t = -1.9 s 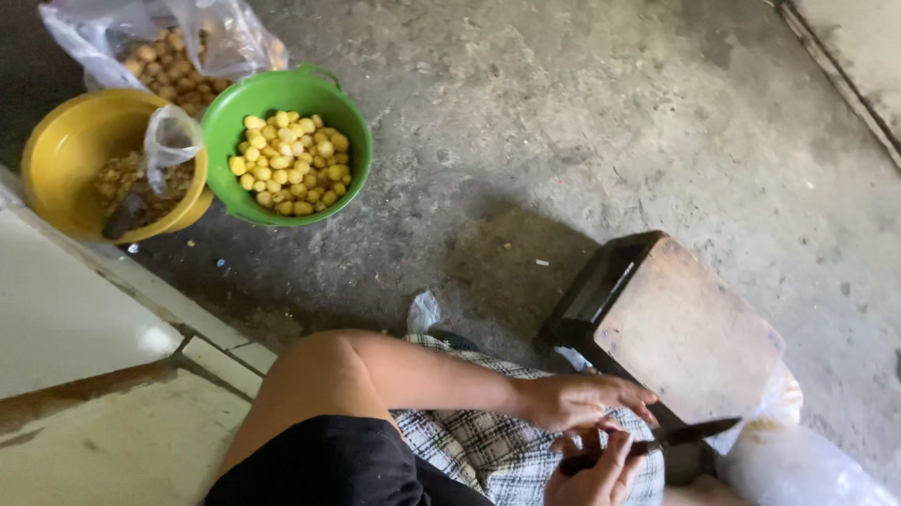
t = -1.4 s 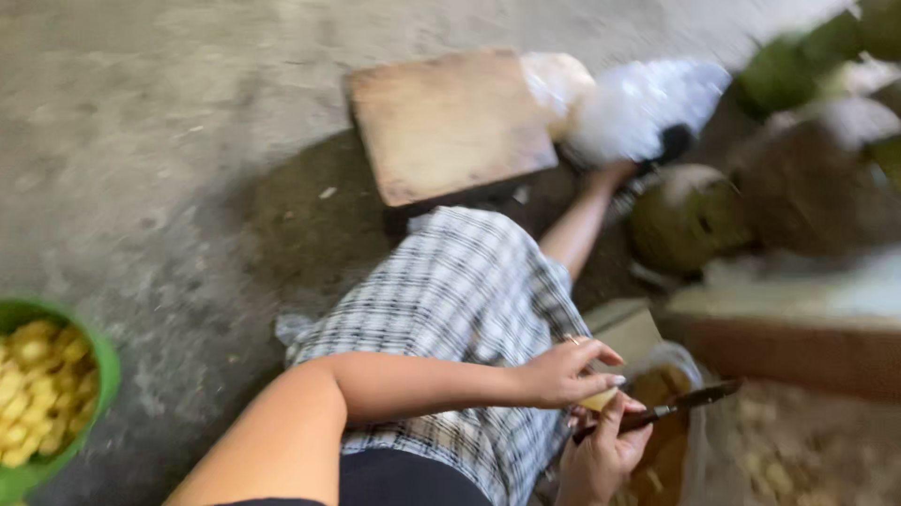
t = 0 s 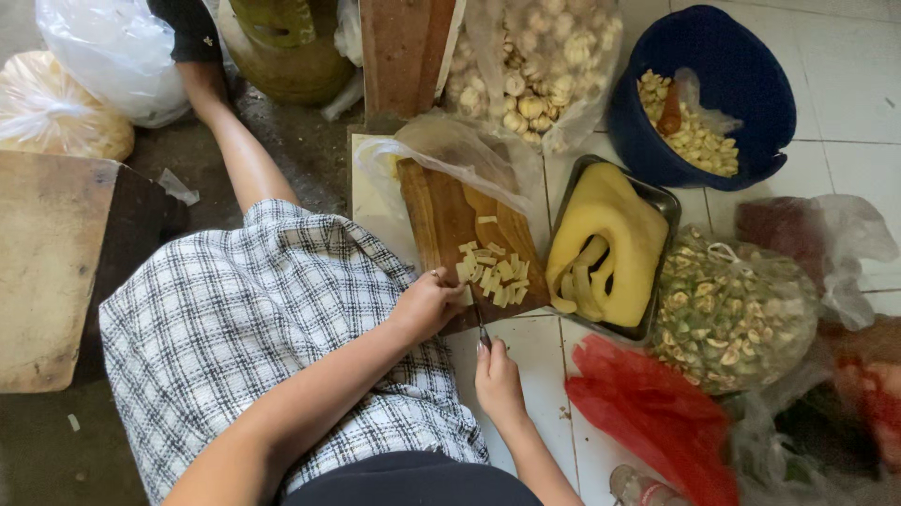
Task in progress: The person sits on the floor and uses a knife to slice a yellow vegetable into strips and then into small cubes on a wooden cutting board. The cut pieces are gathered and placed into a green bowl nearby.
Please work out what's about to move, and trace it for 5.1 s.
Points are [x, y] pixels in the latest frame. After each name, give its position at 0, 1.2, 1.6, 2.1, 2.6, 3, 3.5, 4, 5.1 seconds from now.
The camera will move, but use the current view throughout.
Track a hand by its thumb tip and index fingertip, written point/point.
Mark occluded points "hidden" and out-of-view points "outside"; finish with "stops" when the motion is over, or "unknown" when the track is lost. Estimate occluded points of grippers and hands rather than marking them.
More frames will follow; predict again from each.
black-handled knife: [479, 318] [477, 307] [473, 314] [467, 302] [468, 317] [463, 302] [465, 319] [483, 295] [511, 159]
left hand: [459, 306]/[465, 291] [452, 314]/[458, 282] [451, 307]/[458, 283] [452, 302]/[454, 294] [445, 309]/[448, 290] [449, 309]/[448, 292] [444, 309]/[442, 294] [449, 304]/[450, 279] [455, 144]/[453, 119]
right hand: [482, 347]/[485, 346] [480, 342]/[493, 347] [476, 349]/[490, 352] [472, 332]/[485, 332] [470, 350]/[487, 348] [467, 330]/[481, 327] [472, 353]/[485, 351] [478, 325]/[493, 326] [465, 177]/[486, 168]

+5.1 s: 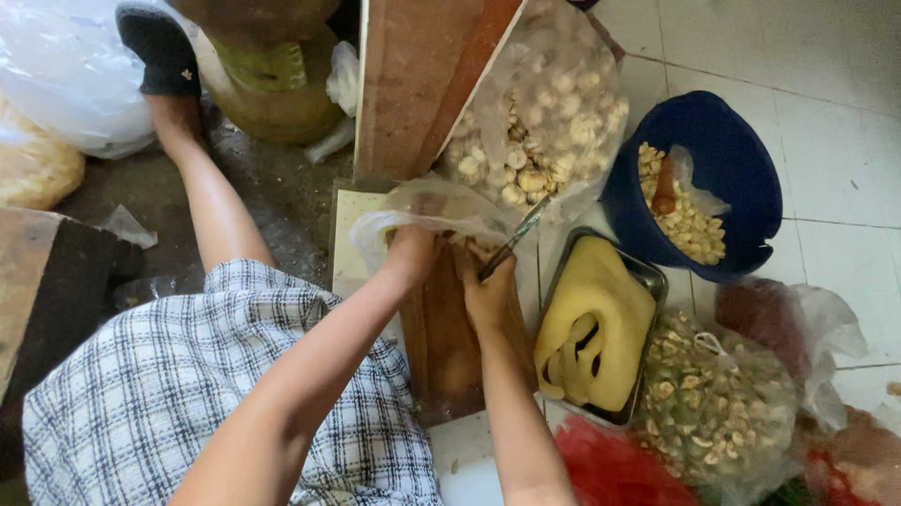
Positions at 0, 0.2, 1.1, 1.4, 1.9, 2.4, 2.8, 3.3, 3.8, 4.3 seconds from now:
black-handled knife: [512, 240] [513, 259] [580, 381] [591, 340] [618, 353] [538, 390] [530, 376] [503, 408] stops
long yellow strip: [573, 363] [573, 363] [573, 363] [567, 344] [570, 349] [486, 361] [476, 380] [482, 382] stops
left hand: [456, 222]/[456, 196] [453, 258]/[460, 224] [485, 273]/[487, 225] [486, 343]/[501, 334] [452, 371]/[473, 357] [484, 387]/[495, 347] [476, 393]/[482, 375] [481, 404]/[509, 383] stops
right hand: [462, 255]/[485, 245] [483, 282]/[496, 265] [557, 391]/[574, 391] [552, 352]/[582, 346] [572, 353]/[596, 356] [517, 378]/[530, 378] [515, 400]/[522, 407] [496, 436]/[500, 436] stops

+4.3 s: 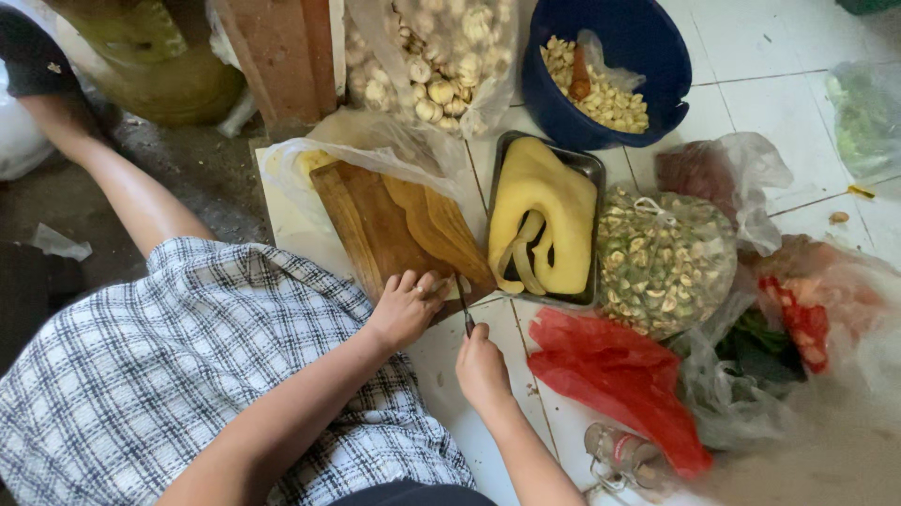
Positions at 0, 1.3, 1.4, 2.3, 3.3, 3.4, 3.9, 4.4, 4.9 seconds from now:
black-handled knife: [465, 308] [456, 304] [455, 297] [455, 298] [448, 302] [450, 305] [447, 316] [445, 308] [449, 306]
long yellow strip: [441, 288] [438, 290] [437, 290] [431, 292] [428, 293] [428, 293] [426, 295] stops
left hand: [439, 306]/[458, 275] [439, 309]/[453, 287] [438, 308]/[452, 287] [419, 312]/[443, 281] [425, 309]/[435, 291] [420, 309]/[436, 285] [419, 312]/[433, 295] [419, 311]/[430, 292] [410, 310]/[430, 286]
right hand: [465, 334]/[476, 336] [462, 337]/[476, 323] [460, 331]/[474, 317] [454, 328]/[470, 314] [454, 329]/[466, 321] [451, 335]/[465, 329] [456, 349]/[469, 330] [452, 338]/[464, 326] [461, 335]/[472, 318]

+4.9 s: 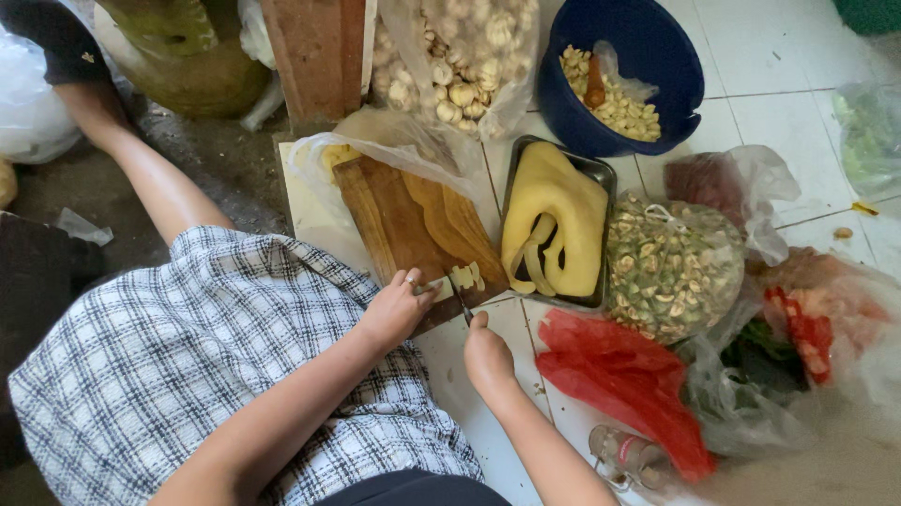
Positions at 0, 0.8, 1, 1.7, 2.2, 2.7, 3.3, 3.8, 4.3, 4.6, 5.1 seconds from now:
black-handled knife: [462, 302] [456, 312] [456, 311] [453, 313] [450, 299] [446, 308] [445, 312] [438, 300] [439, 313] [437, 315] [439, 303]
long yellow strip: [436, 290] [433, 291] [434, 290] [432, 292] [429, 293] [425, 294] [423, 295] [421, 295] stops
left hand: [426, 303]/[446, 280] [433, 305]/[442, 287] [432, 305]/[443, 288] [433, 303]/[440, 284] [424, 308]/[436, 282] [422, 307]/[432, 291] [424, 306]/[434, 285] [423, 307]/[433, 289] [422, 306]/[427, 293] [419, 307]/[424, 302] [414, 306]/[421, 283]
right hand: [473, 331]/[485, 315] [464, 343]/[477, 332] [467, 340]/[476, 329] [461, 346]/[474, 331] [456, 330]/[469, 315] [457, 335]/[467, 321] [452, 345]/[466, 335] [448, 333]/[460, 312] [445, 348]/[459, 337] [449, 358]/[462, 333] [442, 340]/[459, 328]

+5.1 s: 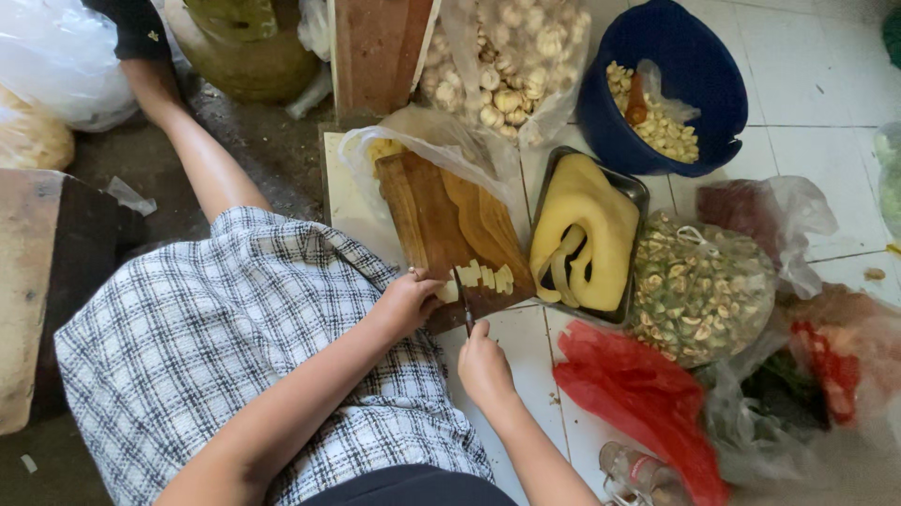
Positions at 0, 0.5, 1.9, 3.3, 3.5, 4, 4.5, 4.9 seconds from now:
black-handled knife: [465, 302] [460, 316] [453, 298] [518, 270] [505, 245] [463, 175] [513, 217] [586, 268]
small batch of chopped yellow pieces: [486, 277] [486, 277] [486, 277] [477, 278] [476, 277] [442, 203] hidden hidden
left hand: [444, 301]/[453, 279] [444, 304]/[455, 289] [446, 298]/[441, 278] [451, 311]/[452, 256] [462, 300]/[462, 251] [440, 208]/[441, 183] [442, 223]/[447, 197] [448, 275]/[462, 251]
right hand: [465, 339]/[482, 329] [470, 358]/[483, 336] [463, 334]/[475, 309] [497, 309]/[526, 281] [489, 295]/[510, 267] [441, 215]/[461, 192] [495, 240]/[503, 222] [559, 280]/[582, 278]

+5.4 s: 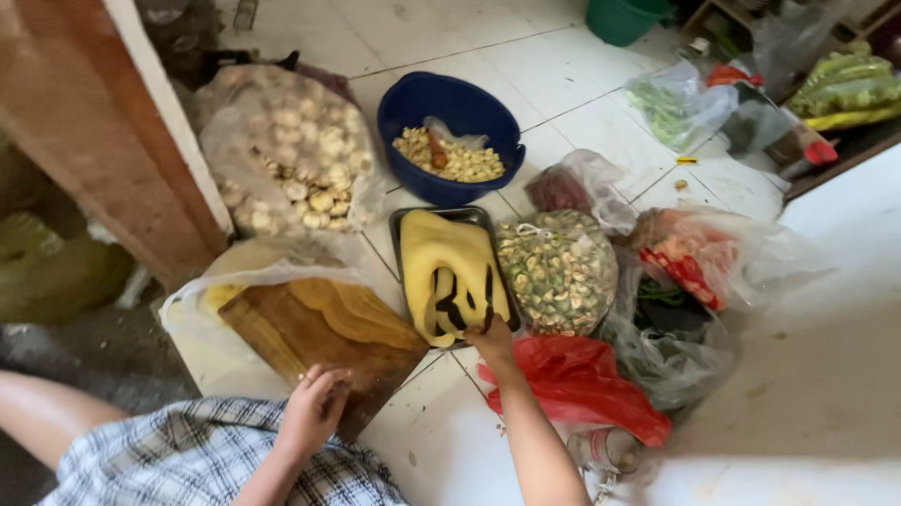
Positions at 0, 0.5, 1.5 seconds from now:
black-handled knife: [489, 298] [500, 293] [390, 372]
curved yellow strip: [458, 320] [440, 325] [357, 372]
left hand: [350, 381]/[351, 366] [429, 373]/[440, 375] [356, 375]/[364, 340]
right hand: [460, 326]/[478, 317] [462, 338]/[483, 320] [403, 387]/[400, 406]

